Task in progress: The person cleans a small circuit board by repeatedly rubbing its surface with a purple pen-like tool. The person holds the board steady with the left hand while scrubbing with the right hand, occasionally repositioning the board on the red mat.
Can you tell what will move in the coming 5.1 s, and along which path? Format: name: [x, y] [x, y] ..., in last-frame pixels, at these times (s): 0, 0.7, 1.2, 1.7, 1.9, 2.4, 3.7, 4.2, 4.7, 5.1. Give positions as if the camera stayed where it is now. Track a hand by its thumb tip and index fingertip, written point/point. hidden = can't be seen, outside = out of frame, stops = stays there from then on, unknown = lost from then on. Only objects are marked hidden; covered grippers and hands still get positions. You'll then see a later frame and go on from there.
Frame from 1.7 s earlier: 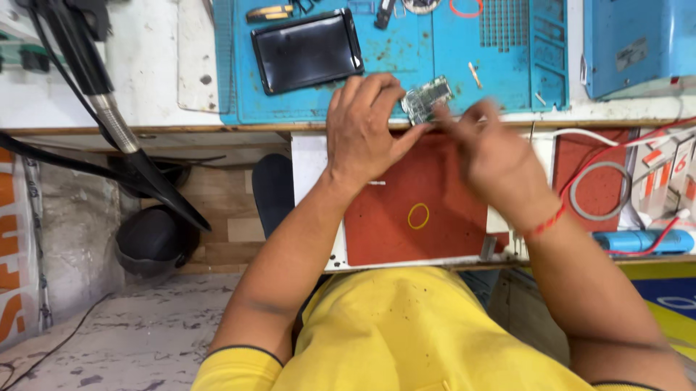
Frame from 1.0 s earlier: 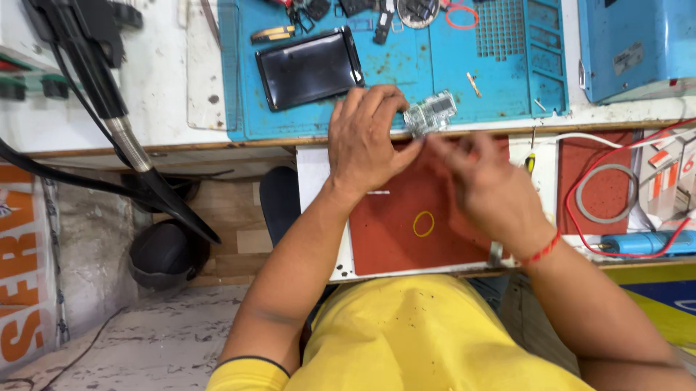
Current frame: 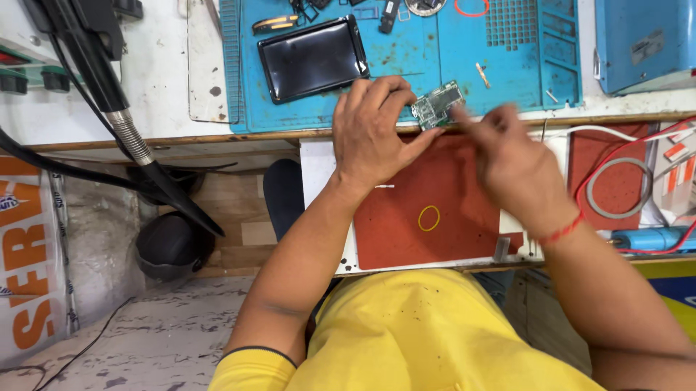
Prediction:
purple toothbrush: [454, 108] [452, 112] [463, 91] [460, 111] [463, 95] [439, 129] [469, 91] [435, 99] [437, 111] [443, 99]
right hand: [480, 145]/[455, 113] [475, 151]/[455, 116] [490, 129]/[469, 94] [475, 152]/[463, 115] [483, 141]/[467, 97] [473, 174]/[447, 135] [495, 132]/[475, 93] [467, 136]/[441, 98] [464, 147]/[441, 112] [468, 134]/[446, 98]

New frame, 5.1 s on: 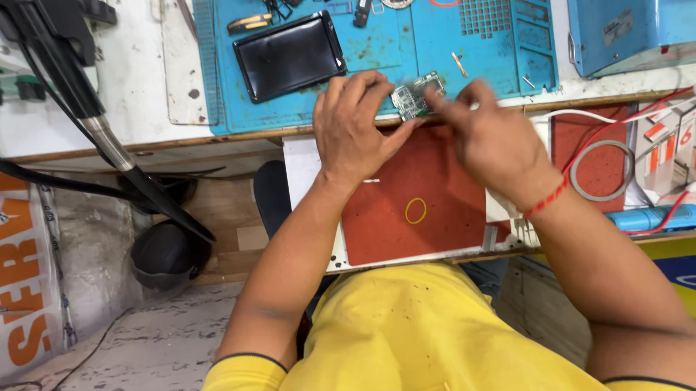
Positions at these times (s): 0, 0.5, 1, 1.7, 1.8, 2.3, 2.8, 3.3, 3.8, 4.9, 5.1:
purple toothbrush: [425, 93] [414, 105] [408, 97] [443, 98] [442, 106] [410, 128] [418, 117] [427, 110] [448, 82] [441, 94] [441, 94]
right hand: [453, 126]/[428, 92] [453, 135]/[420, 108] [442, 132]/[419, 100] [463, 136]/[441, 95] [469, 146]/[445, 107] [447, 168]/[418, 129] [451, 155]/[431, 121] [449, 142]/[431, 108] [477, 115]/[452, 83] [469, 129]/[448, 96] [465, 125]/[445, 91]

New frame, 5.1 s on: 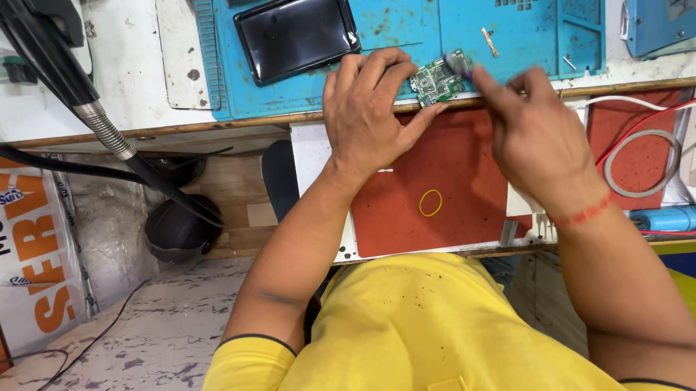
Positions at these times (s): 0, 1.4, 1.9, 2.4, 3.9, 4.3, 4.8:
small green circuit board: [439, 79] [446, 71] [445, 71] [441, 77] [432, 95] [435, 87] [430, 83]
purple toothbrush: [468, 72] [438, 102] [448, 87] [459, 89] [406, 111] [405, 115] [433, 91]
left hand: [440, 108]/[414, 70] [432, 110]/[415, 68] [438, 106]/[414, 62] [438, 110]/[412, 67] [375, 175]/[384, 127] [380, 176]/[386, 133] [399, 153]/[407, 109]
right hand: [493, 107]/[473, 68] [474, 152]/[444, 108] [475, 132]/[453, 90] [472, 136]/[474, 85] [461, 112]/[457, 61] [463, 98]/[460, 62] [459, 94]/[461, 53]

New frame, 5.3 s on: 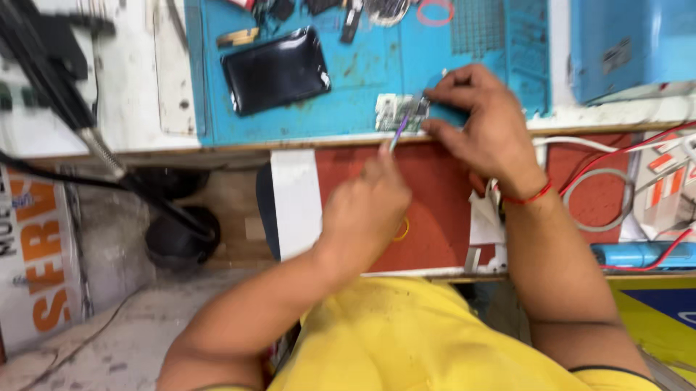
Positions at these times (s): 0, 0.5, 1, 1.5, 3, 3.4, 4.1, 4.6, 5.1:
small green circuit board: [401, 113] [405, 109] [406, 112] [403, 108] [410, 108] [410, 105] [415, 106] [415, 106] [410, 105]
purple toothbrush: [399, 131] [405, 145] [403, 152] [389, 139] [378, 129] [373, 124] [375, 120] [378, 129] [396, 132]
left hand: [381, 173]/[376, 153] [386, 186]/[389, 159] [378, 198]/[387, 163] [356, 193]/[369, 152] [356, 190]/[363, 142] [349, 173]/[360, 139] [347, 171]/[359, 137] [346, 184]/[363, 139] [382, 172]/[386, 151]
right hand: [430, 126]/[432, 94] [431, 123]/[435, 88] [432, 125]/[436, 91] [426, 113]/[420, 91] [435, 123]/[427, 86] [441, 114]/[429, 85] [442, 110]/[430, 83] [444, 109]/[434, 83] [445, 104]/[441, 70]

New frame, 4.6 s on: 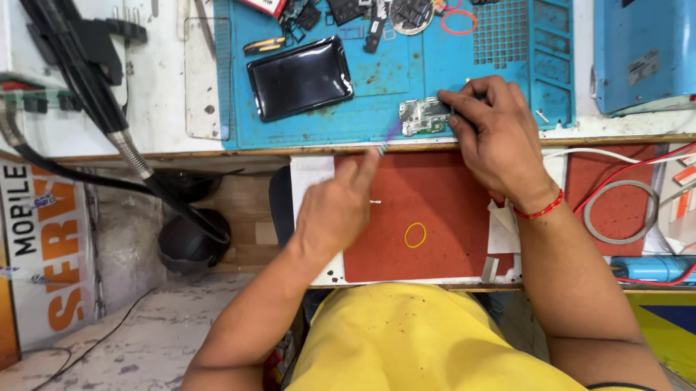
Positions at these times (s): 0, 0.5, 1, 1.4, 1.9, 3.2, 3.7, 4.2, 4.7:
small green circuit board: [425, 115] [420, 114] [411, 111] [426, 118] [430, 119] [417, 128] [417, 128] [417, 128] [422, 112]
purple toothbrush: [388, 138] [405, 141] [516, 110] [439, 135] [429, 143] [438, 127] [433, 116] [428, 110] [418, 135]
white paper scrap: [502, 230] [502, 230] [502, 230] [502, 230] [502, 230] [502, 230] [497, 265] hidden hidden
left hand: [355, 190]/[373, 147] [391, 179]/[395, 159] [424, 159]/[406, 127] [422, 143]/[409, 81] [421, 148]/[413, 85] [456, 220]/[445, 205] [464, 252]/[473, 249] [122, 54]/[73, 27] [412, 148]/[389, 103]
right hand: [453, 120]/[443, 94] [454, 114]/[450, 82] [499, 144]/[508, 110] [465, 185]/[453, 136] [461, 178]/[439, 137] [474, 161]/[450, 129] [465, 158]/[439, 117] [452, 148]/[432, 117] [445, 167]/[427, 133]

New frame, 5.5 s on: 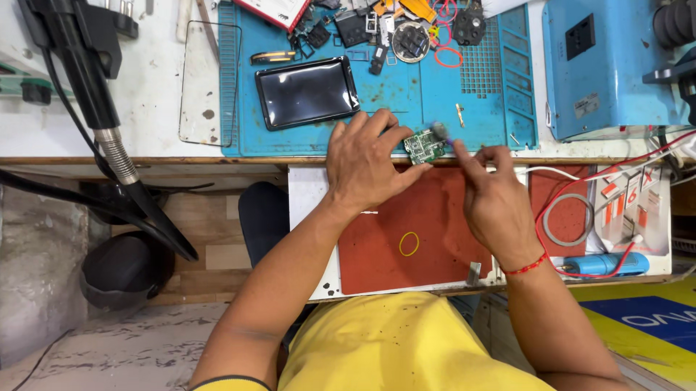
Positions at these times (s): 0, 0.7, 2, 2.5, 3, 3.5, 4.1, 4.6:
purple toothbrush: [449, 140] [443, 153] [426, 158] [456, 133] [442, 140] [432, 143] [432, 156] [447, 147]
right hand: [465, 186]/[447, 153] [460, 194]/[442, 160] [449, 182]/[435, 147] [473, 182]/[456, 148] [474, 170]/[451, 137] [457, 170]/[439, 142] [463, 182]/[444, 147] [473, 180]/[453, 143]

